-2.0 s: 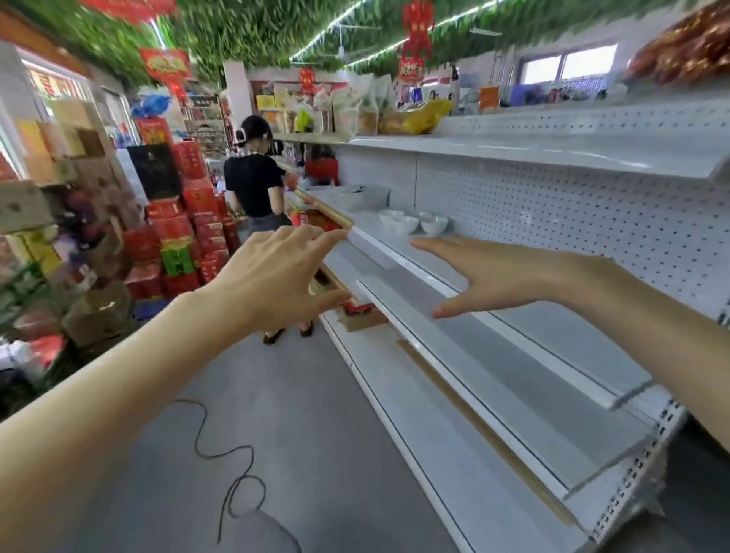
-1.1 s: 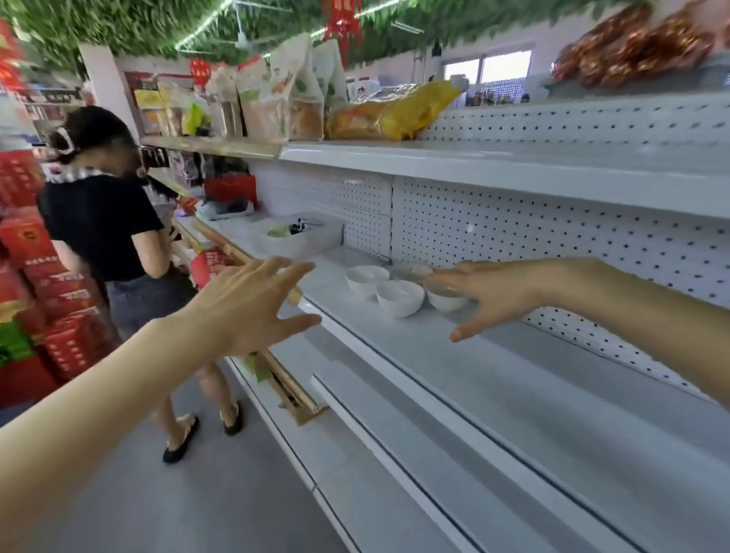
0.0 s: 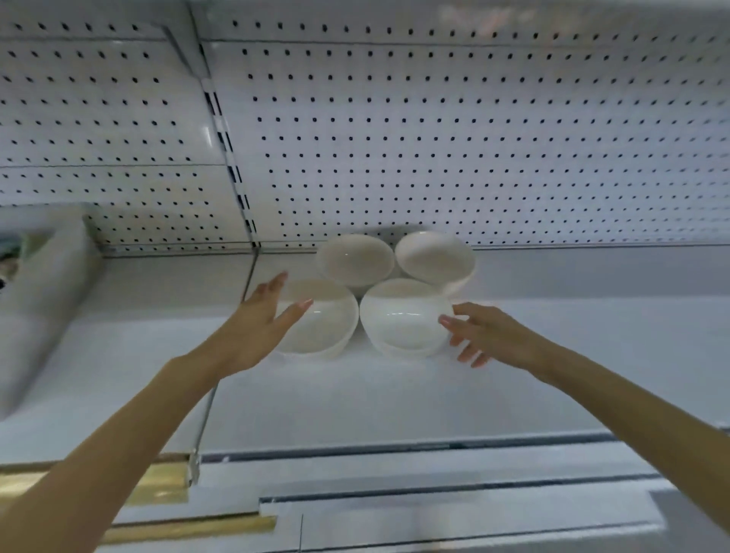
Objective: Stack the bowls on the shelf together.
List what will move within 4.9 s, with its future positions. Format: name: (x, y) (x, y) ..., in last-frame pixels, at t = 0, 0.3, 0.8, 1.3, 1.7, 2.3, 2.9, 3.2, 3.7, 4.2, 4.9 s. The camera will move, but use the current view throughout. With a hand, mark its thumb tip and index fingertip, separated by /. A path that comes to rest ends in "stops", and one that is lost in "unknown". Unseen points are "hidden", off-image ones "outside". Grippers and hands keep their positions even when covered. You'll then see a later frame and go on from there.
white ceramic bowl: (316, 320) (317, 322) (373, 347) (375, 382) stops
white ceramic bowl: (405, 318) (407, 318) (475, 294) (390, 325) (376, 335) (373, 339) (374, 357) stops
white ceramic bowl: (436, 261) (436, 261) (436, 261) (436, 261) (436, 261) (436, 261) (436, 261) (434, 263) (452, 244) (399, 299) (380, 326)
left hand: (310, 298)/(286, 270) (309, 305)/(288, 273) (324, 322)/(327, 294) (356, 321)/(362, 296) (361, 338)/(353, 298) (353, 347)/(332, 307) (313, 259)/(310, 247) (330, 293)/(349, 296) (334, 296)/(361, 298) (305, 298)/(331, 278) (328, 316)/(343, 300)
right hand: (439, 317)/(440, 317) (441, 326)/(434, 336) (519, 306)/(504, 317) (443, 323)/(432, 338) (422, 324)/(399, 313) (414, 328)/(397, 333) (456, 262)/(451, 278) (452, 271)/(451, 280) (475, 264)/(467, 268) (437, 312)/(422, 320) (419, 330)/(400, 329)

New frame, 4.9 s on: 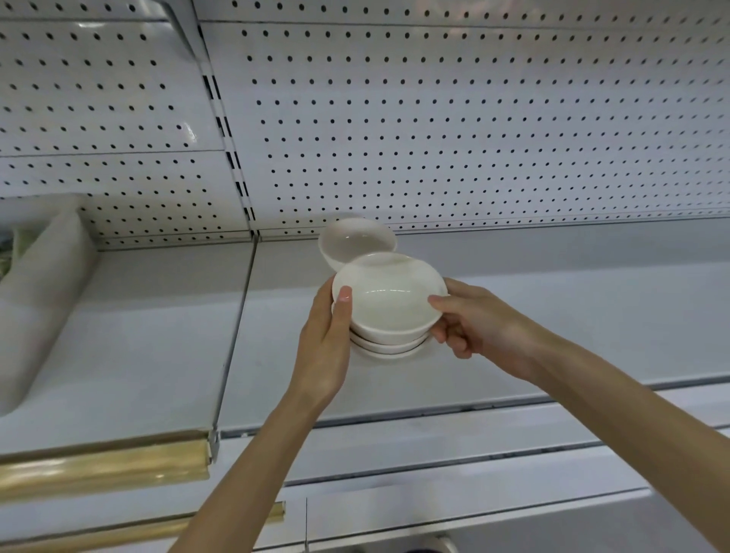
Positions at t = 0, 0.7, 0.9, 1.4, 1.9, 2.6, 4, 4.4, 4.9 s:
white ceramic bowl: (357, 242) (357, 242) (357, 242) (357, 242) (364, 212) (379, 229) (388, 288) stops
left hand: (341, 287)/(354, 272) (320, 270)/(328, 259) (306, 248)/(306, 245) (313, 215)/(321, 235) (338, 180)/(336, 201) (360, 251)/(324, 209) (371, 313)/(335, 265) (374, 309)/(338, 267) (343, 248)/(347, 243)
right hand: (428, 298)/(410, 299) (432, 270)/(421, 286) (425, 244)/(422, 259) (386, 228)/(374, 249) (387, 200)/(380, 219) (417, 239)/(408, 239) (424, 290)/(407, 280) (425, 292)/(409, 282) (414, 271)/(417, 245)

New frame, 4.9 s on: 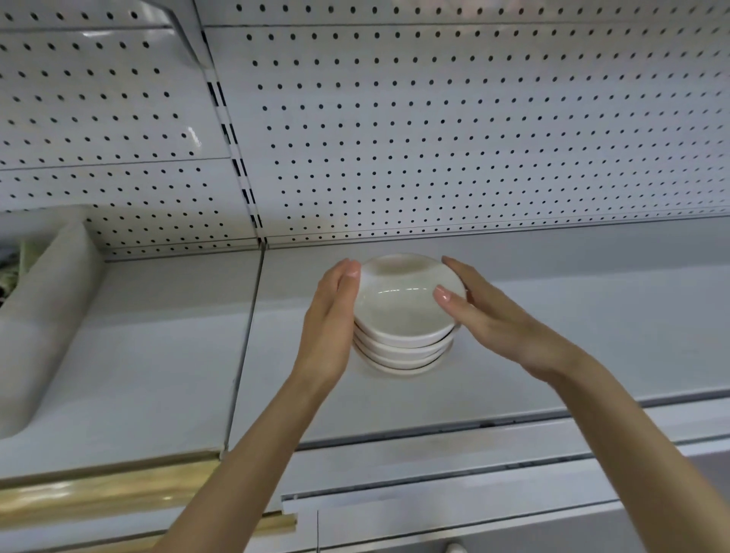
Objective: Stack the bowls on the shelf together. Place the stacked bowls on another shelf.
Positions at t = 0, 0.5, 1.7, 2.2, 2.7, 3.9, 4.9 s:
white ceramic bowl: (403, 368) (407, 369) (408, 371) (402, 370) (512, 384) hidden hidden
white ceramic bowl: (404, 359) (407, 361) (407, 363) (402, 362) (511, 374) hidden hidden
white ceramic bowl: (405, 347) (407, 349) (405, 349) (402, 347) (534, 357) hidden hidden
white ceramic bowl: (407, 300) (407, 300) (400, 299) (402, 299) (546, 296) hidden hidden
left hand: (356, 261)/(359, 254) (354, 265)/(367, 251) (327, 275)/(365, 263) (338, 290)/(375, 276) (463, 268)/(506, 264) unknown
right hand: (432, 285)/(432, 255) (434, 275)/(437, 259) (457, 275)/(436, 262) (464, 279)/(442, 264) (650, 299)/(595, 253) unknown

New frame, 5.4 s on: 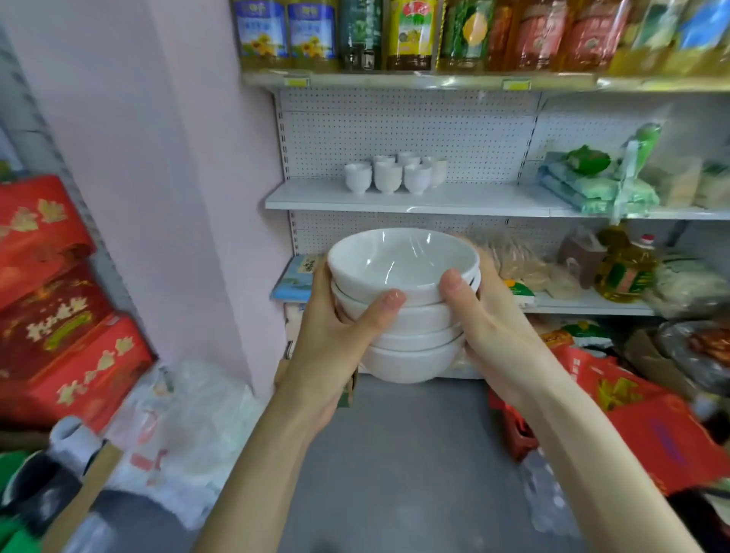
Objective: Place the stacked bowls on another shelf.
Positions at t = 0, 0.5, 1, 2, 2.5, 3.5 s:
white ceramic bowl: (408, 364) (424, 198) (447, 179) (464, 182) (457, 182) (450, 184)
white ceramic bowl: (407, 340) (425, 188) (447, 173) (465, 179) (457, 180) (450, 181)
white ceramic bowl: (408, 318) (426, 179) (449, 167) (465, 176) (458, 178) (451, 178)
white ceramic bowl: (403, 267) (426, 155) (449, 151) (465, 166) (456, 168) (450, 168)
left hand: (405, 300)/(370, 251) (425, 154)/(411, 148) (451, 147)/(436, 145) (467, 162)/(455, 166) (459, 169)/(445, 170) (451, 168)/(436, 168)
right hand: (437, 277)/(432, 239) (437, 150)/(448, 149) (461, 151)/(463, 148) (472, 170)/(476, 165) (462, 164)/(465, 165) (455, 174)/(459, 166)

